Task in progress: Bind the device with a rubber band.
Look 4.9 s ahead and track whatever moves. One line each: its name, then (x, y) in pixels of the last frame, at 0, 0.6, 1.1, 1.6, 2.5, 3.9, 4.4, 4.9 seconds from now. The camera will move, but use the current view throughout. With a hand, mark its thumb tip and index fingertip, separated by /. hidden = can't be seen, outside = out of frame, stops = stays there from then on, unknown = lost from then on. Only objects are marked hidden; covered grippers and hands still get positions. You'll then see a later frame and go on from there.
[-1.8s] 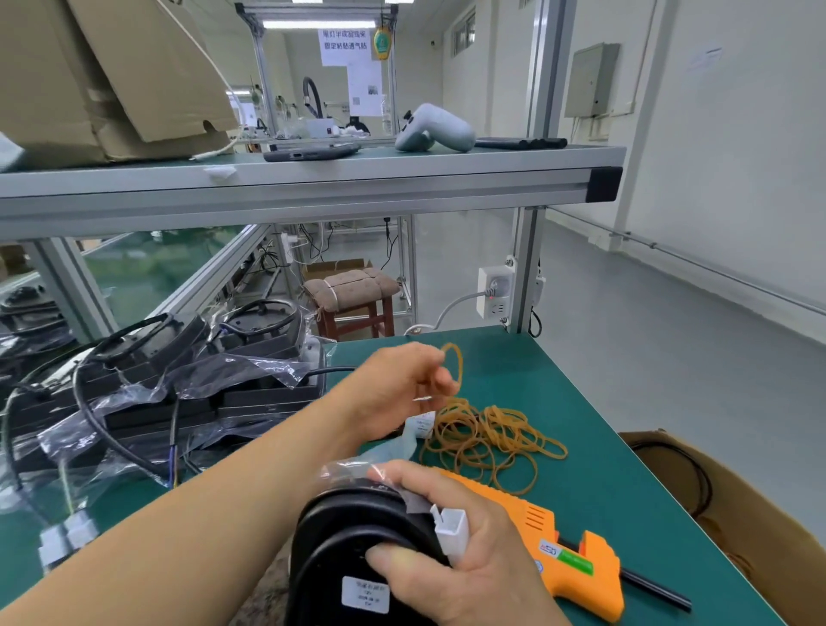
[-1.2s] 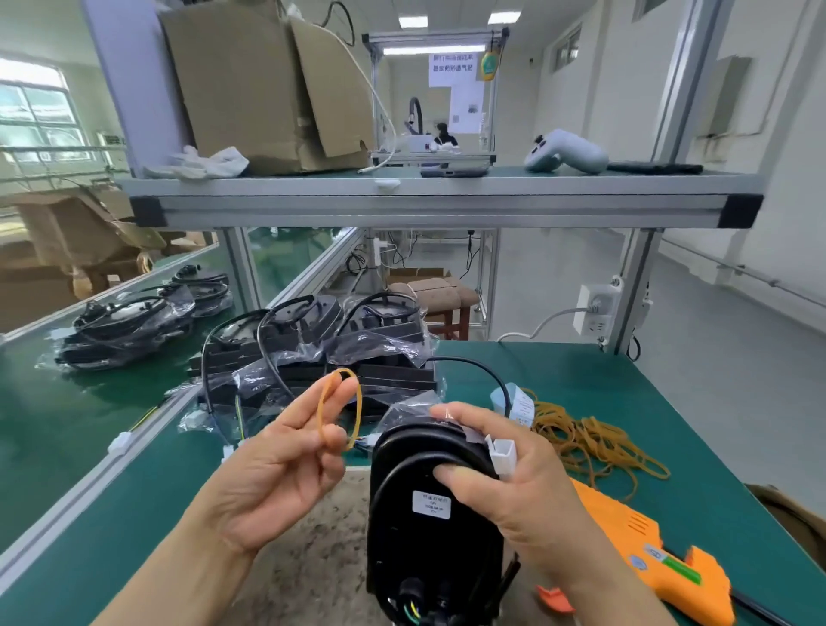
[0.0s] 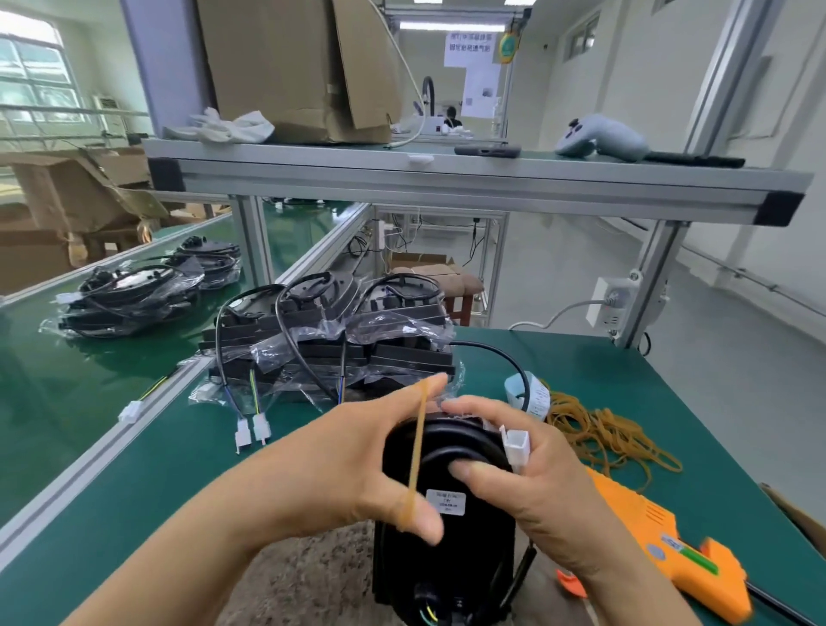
black and red tail light in plastic bag: (445, 523) (461, 540) (461, 538) (471, 543) (470, 539) (448, 509) (354, 494) (358, 469)
tan rubber band: (416, 454) (464, 455) (460, 434) (527, 441) (513, 507) (467, 408) (461, 436) (448, 432)
left hand: (452, 538)/(455, 366) (530, 512)/(485, 384) (496, 492)/(485, 405) (518, 508)/(492, 417) (500, 527)/(477, 399) (403, 522)/(393, 417) unknown
right hand: (450, 473)/(436, 410) (432, 482)/(457, 356) (435, 475)/(478, 455) (560, 422)/(577, 451) (448, 550)/(457, 422) (461, 473)/(447, 434) (495, 433)/(456, 461) (479, 463)/(475, 405)

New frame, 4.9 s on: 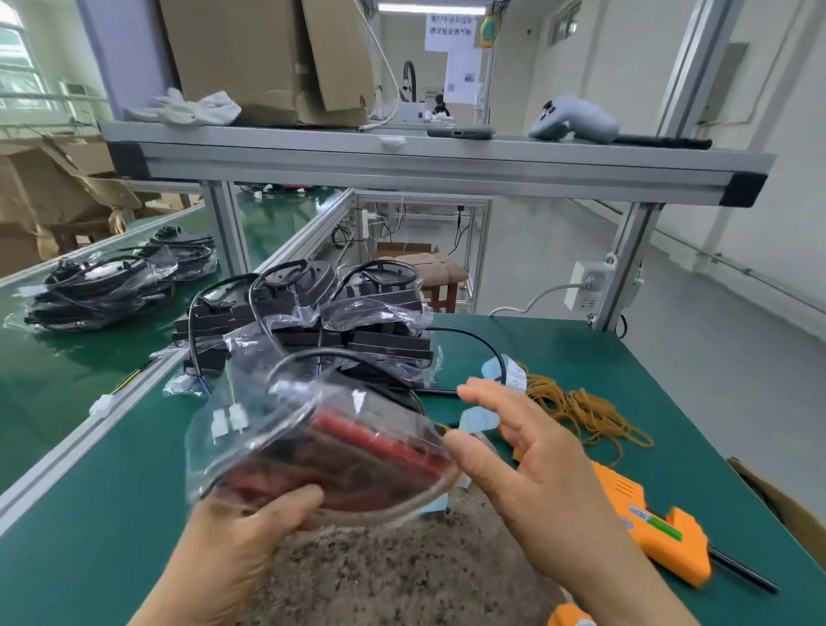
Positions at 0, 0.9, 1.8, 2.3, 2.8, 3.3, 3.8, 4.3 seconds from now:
black and red tail light in plastic bag: (329, 452) (460, 511) (495, 466) (527, 464) (555, 463) (438, 428) (409, 438) (407, 439)
tan rubber band: (419, 413) hidden hidden hidden hidden (432, 503) (406, 510) (406, 512)
tan rubber band: hidden hidden hidden hidden hidden (320, 376) (338, 373) (371, 369)
left hand: (329, 499)/(332, 465) (420, 452)/(415, 479) (398, 466)/(405, 418) unknown
right hand: (444, 439)/(444, 385) (466, 506)/(462, 436) (469, 481)/(506, 395) unknown

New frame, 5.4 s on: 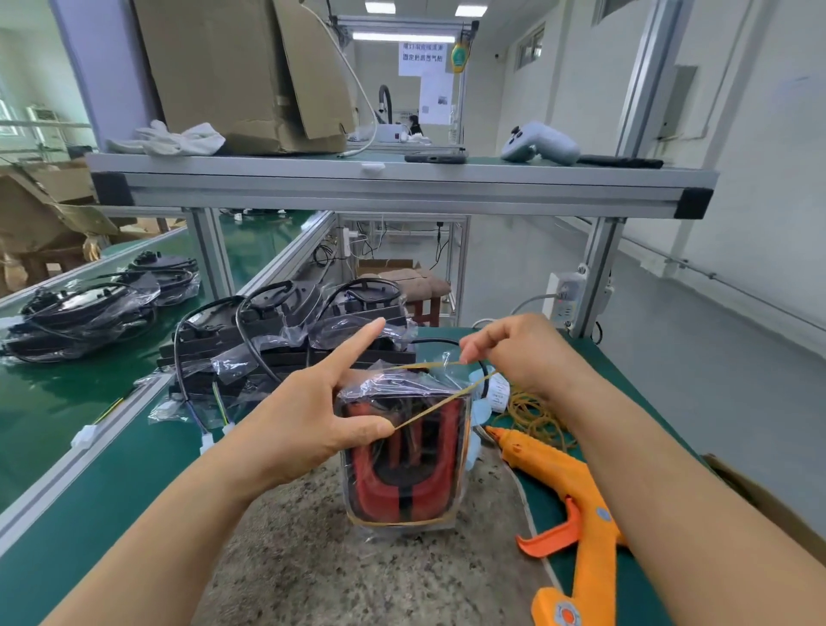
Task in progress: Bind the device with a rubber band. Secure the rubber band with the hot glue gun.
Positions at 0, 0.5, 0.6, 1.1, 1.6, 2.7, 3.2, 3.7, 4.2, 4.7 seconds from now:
black and red tail light in plastic bag: (404, 452) (393, 449) (394, 450) (389, 453) (383, 452) (359, 510) (382, 514) stops
tan rubber band: (404, 521) (397, 518) (397, 519) (393, 521) (390, 520) (390, 434) (379, 436) stops
tan rubber band: (432, 398) (416, 391) (419, 397) (395, 439) (376, 438) (332, 495) (390, 522) stops
orange hot glue gun: (583, 497) (583, 497) (583, 497) (583, 497) (583, 497) (583, 497) (583, 497) (602, 522) (620, 458) (587, 457)
left hand: (395, 424)/(385, 310) (377, 424)/(369, 319) (379, 426)/(368, 322) (368, 434)/(364, 330) (366, 431)/(352, 331) (339, 470)/(367, 496) (356, 484)/(363, 487) (351, 481)/(357, 506) (347, 485)/(356, 511) (344, 487)/(352, 503)
right hand: (503, 359)/(464, 368) (486, 380)/(442, 389) (503, 393)/(449, 394) (453, 407)/(413, 392) (385, 436)/(378, 380) (366, 537)/(346, 477) (472, 496)/(467, 457) (527, 531)/(604, 508) (589, 490)/(653, 450) (575, 468)/(541, 432)

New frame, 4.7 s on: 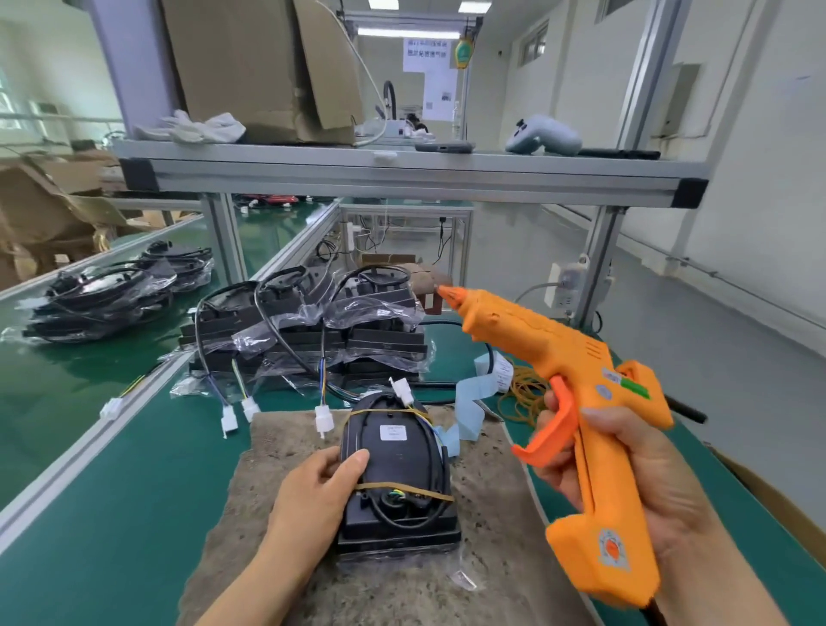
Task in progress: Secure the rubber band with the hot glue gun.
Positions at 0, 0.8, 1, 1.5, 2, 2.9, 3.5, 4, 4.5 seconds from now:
tan rubber band: (403, 488) (412, 488) (412, 490) (408, 484) (384, 483) stops
orange hot glue gun: (583, 381) (539, 388) (532, 389) (508, 401) (517, 421) (471, 416) (473, 418) (480, 421) (481, 422)
left hand: (359, 452)/(366, 467) (382, 489)/(396, 483) (386, 475)/(390, 483) (370, 462)/(371, 443) (368, 459)/(371, 448) stops
right hand: (574, 421)/(544, 393) (557, 459)/(531, 437) (548, 465)/(522, 432) (549, 471)/(521, 449) (544, 484)/(537, 489) (533, 473)/(523, 474) (534, 474)/(524, 467) (542, 474)/(532, 471) (544, 476)/(534, 474)

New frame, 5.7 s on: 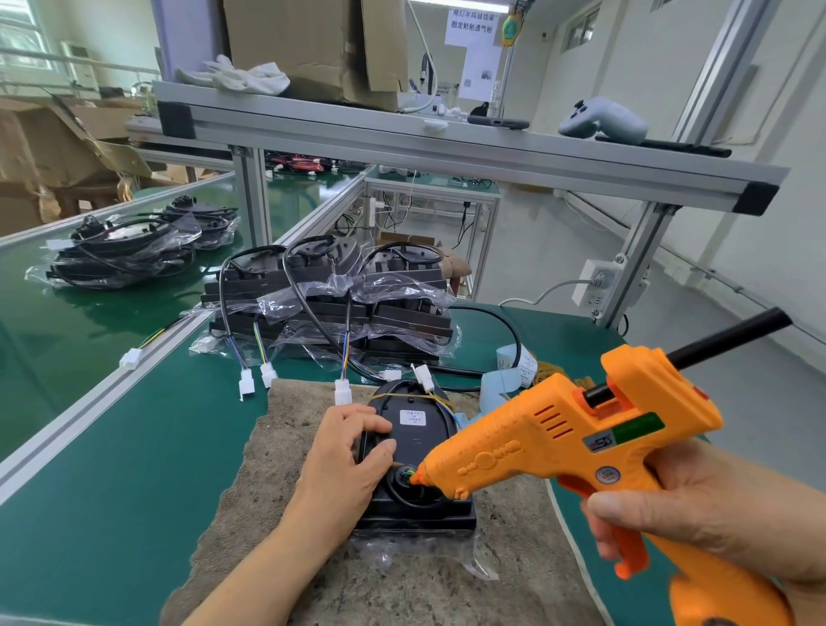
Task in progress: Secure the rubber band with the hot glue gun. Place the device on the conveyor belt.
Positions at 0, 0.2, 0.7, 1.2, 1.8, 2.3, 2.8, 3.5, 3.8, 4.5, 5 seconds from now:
black and red tail light in plastic bag: (413, 462) (414, 461) (412, 462) (414, 463) (415, 464) (417, 463) (420, 465) (418, 462) (414, 453) outside outside
tan rubber band: (412, 395) (412, 394) (411, 395) (413, 395) (415, 396) (418, 396) (422, 395) (420, 395) (415, 375) outside outside
tan rubber band: (399, 465) (399, 464) (400, 465) (401, 465) (401, 466) (431, 473) (431, 472) (418, 468) (420, 474) outside outside
orange hot glue gun: (583, 432) (584, 432) (582, 422) (594, 429) (590, 431) (608, 442) (620, 449) (606, 454) stops
left hand: (388, 441)/(391, 431) (388, 441)/(391, 430) (388, 442)/(391, 431) (388, 440)/(391, 430) (388, 441)/(392, 430) (386, 443)/(392, 433) (386, 442)/(393, 434) (378, 417)/(359, 462) (385, 420)/(372, 430) outside outside
right hand: (593, 488)/(571, 470) (598, 490)/(574, 473) (593, 482)/(572, 469) (606, 485)/(587, 478) (602, 495)/(573, 480) unknown

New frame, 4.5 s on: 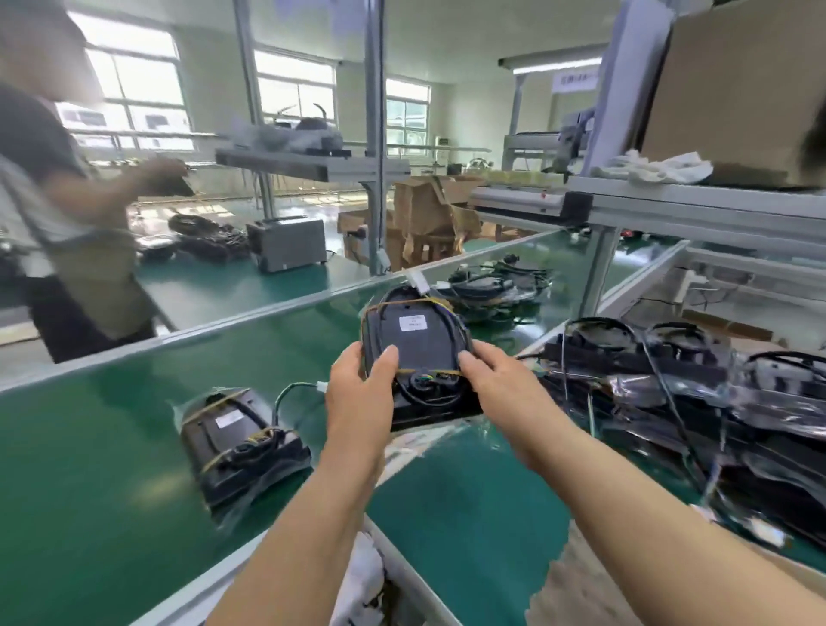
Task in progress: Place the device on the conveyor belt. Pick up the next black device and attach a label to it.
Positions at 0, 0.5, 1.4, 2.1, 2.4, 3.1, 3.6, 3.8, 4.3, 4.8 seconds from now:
black and red tail light in plastic bag: (417, 355) (325, 368) (323, 379) hidden hidden hidden hidden hidden hidden hidden
tan rubber band: (409, 302) (314, 333) (320, 348) hidden hidden hidden hidden hidden hidden hidden
tan rubber band: (426, 372) (343, 369) (334, 401) hidden hidden hidden hidden hidden hidden hidden
black tail light with loose cable: (681, 355) (681, 355) (681, 355) (681, 355) (680, 350) (747, 371) outside outside outside outside
left hand: (395, 347)/(401, 335) (308, 373)/(289, 356) (398, 363)/(393, 344) (671, 292)/(643, 297) (669, 322)/(630, 340) (710, 362)/(737, 332) (767, 581)/(821, 503) outside (817, 611)/(776, 505) outside
right hand: (460, 354)/(447, 355) (358, 380)/(354, 375) (483, 392)/(470, 370) (751, 311)/(780, 302) (672, 340)/(724, 348) (788, 373)/outside outside outside outside outside

